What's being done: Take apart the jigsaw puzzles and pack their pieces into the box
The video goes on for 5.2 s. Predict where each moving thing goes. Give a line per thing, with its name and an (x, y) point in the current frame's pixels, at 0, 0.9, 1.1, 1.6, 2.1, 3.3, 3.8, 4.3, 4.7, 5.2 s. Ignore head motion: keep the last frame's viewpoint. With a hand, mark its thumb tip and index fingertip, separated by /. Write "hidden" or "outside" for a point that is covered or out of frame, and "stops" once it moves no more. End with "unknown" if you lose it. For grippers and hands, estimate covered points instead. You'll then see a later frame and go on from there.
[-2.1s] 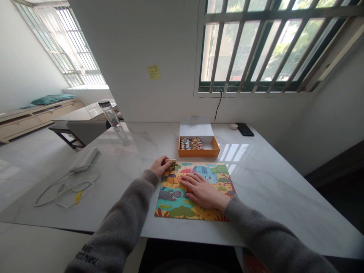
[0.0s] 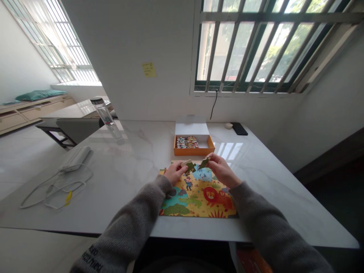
blue-grey jigsaw piece: hidden hidden hidden hidden hidden (206, 172) (208, 169) (194, 172) hidden hidden
left hand: (188, 168)/(187, 169) (187, 176)/(187, 175) (187, 174)/(188, 174) (187, 176)/(190, 167) (186, 176)/(189, 169) (187, 176)/(188, 169) (187, 176)/(188, 169) (186, 181)/(187, 171) (190, 178)/(189, 173) (186, 175)/(186, 168)
right hand: (206, 162)/(208, 161) (194, 170)/(197, 170) (205, 160)/(202, 161) (206, 165)/(202, 162) (207, 160)/(209, 162) (207, 173)/(206, 171) (210, 166)/(211, 168) (198, 173)/(196, 171) (197, 175)/(198, 176) (218, 177)/(215, 169)

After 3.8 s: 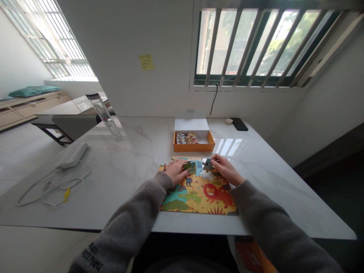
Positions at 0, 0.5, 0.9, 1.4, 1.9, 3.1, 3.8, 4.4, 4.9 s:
stack of jigsaw pieces: (190, 168) (190, 168) (191, 167) (188, 168) (187, 168) (189, 169) (189, 168) (188, 171) (195, 182)
blue-grey jigsaw piece: (208, 165) (194, 167) hidden hidden hidden hidden hidden hidden hidden
left hand: (187, 171)/(188, 165) (186, 177)/(187, 166) (190, 174)/(189, 168) (186, 171)/(186, 164) (184, 172)/(186, 164) (188, 171)/(187, 165) (188, 171)/(187, 165) (187, 170)/(188, 165) (194, 186)/(196, 183)
right hand: (211, 161)/(211, 163) (198, 169)/(197, 166) (197, 170)/(199, 171) (219, 172)/(216, 164) (211, 167)/(211, 170) (205, 181)/(205, 182) (208, 180)/(206, 180) (204, 181)/(203, 180) (207, 173)/(209, 181)

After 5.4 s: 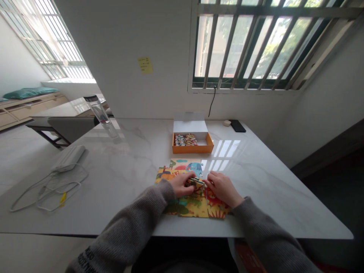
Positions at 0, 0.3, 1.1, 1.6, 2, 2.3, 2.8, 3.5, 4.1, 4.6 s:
stack of jigsaw pieces: (196, 184) (194, 176) (185, 169) (189, 170) (186, 168) (189, 171) stops
red lion face jigsaw piece: (211, 194) (213, 186) (190, 166) hidden hidden hidden hidden hidden hidden hidden
left hand: (194, 188)/(195, 185) (192, 178)/(191, 173) (183, 167)/(183, 162) (188, 172)/(187, 166) unknown
right hand: (204, 178)/(210, 184) (214, 169)/(218, 179) (195, 160)/(198, 166) (195, 164)/(197, 167) (196, 163)/(196, 161) (195, 169)/(189, 169) (206, 187)/(204, 179) (202, 175)/(197, 173) (218, 175)/(211, 172) (224, 187)/(221, 188)

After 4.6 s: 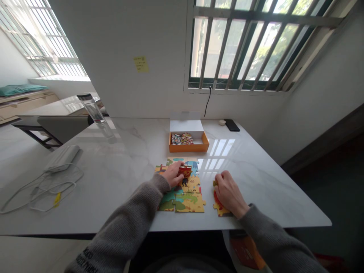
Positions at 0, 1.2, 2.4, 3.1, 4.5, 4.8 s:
stack of jigsaw pieces: (185, 171) (185, 169) (183, 169) (180, 165) stops
blue and yellow jigsaw piece: hidden hidden (193, 172) (191, 169) (195, 162) (191, 165)
left hand: (182, 174)/(185, 166) (183, 173)/(184, 165) (184, 172)/(182, 163) (183, 168)/(179, 161) (180, 161)/(177, 158) (180, 165)/(178, 159)
right hand: (219, 183)/(216, 184) (196, 184)/(199, 177) (199, 160)/(199, 160) (196, 163)/(195, 161) (199, 160)/(199, 157) (194, 161)/(195, 163)

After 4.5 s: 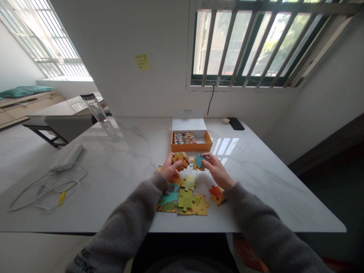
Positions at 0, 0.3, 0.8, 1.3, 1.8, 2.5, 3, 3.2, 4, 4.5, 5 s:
stack of jigsaw pieces: (180, 161) (181, 163) (174, 161) (170, 165) (171, 166) (170, 165) (169, 166) (171, 166) (171, 166) (169, 167) (172, 167)
blue and yellow jigsaw piece: (198, 162) (193, 165) (181, 165) (172, 167) hidden hidden hidden hidden hidden hidden hidden
olive green jigsaw piece: (189, 182) (189, 182) (189, 182) (189, 182) (190, 184) (182, 164) hidden hidden hidden hidden hidden
olive green jigsaw piece: (185, 199) (185, 199) (185, 199) (185, 199) (185, 199) (185, 199) (185, 199) (185, 199) (184, 167) hidden hidden
left hand: (183, 161)/(179, 158) (182, 165)/(180, 159) (171, 162)/(172, 157) (170, 169)/(169, 160) (170, 169)/(170, 161) (169, 174)/(169, 161) (170, 170)/(170, 162) (170, 170)/(170, 161) (167, 173)/(169, 160) (172, 173)/(170, 161) (171, 172)/(170, 161)
right hand: (202, 160)/(201, 157) (197, 161)/(197, 163) (185, 163)/(186, 164) (177, 164)/(177, 163) (189, 191)/(190, 180) (182, 166)/(183, 166) (177, 171)/(173, 166) (183, 188)/(180, 184) (186, 168)/(185, 167) (174, 167)/(167, 161) (188, 185)/(189, 181)

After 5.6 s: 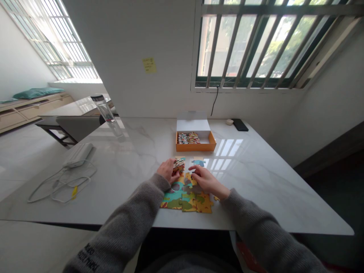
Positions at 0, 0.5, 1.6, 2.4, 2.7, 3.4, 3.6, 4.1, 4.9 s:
stack of jigsaw pieces: (179, 167) (177, 168) (177, 166) (178, 167) (179, 165) (205, 160) stops
light blue jigsaw piece: (198, 163) (198, 163) (197, 163) (181, 170) hidden hidden hidden hidden hidden
left hand: (177, 172)/(177, 162) (173, 174)/(176, 161) (176, 173)/(175, 163) (179, 176)/(176, 160) (179, 172)/(178, 161) (169, 162)/(169, 158) (165, 172)/(165, 164) (168, 174)/(164, 166) (167, 157)/(167, 154)
right hand: (192, 174)/(188, 171) (194, 169)/(189, 167) (197, 159)/(197, 155) (186, 168)/(184, 166) (188, 169)/(186, 157) (207, 163)/(206, 156) stops

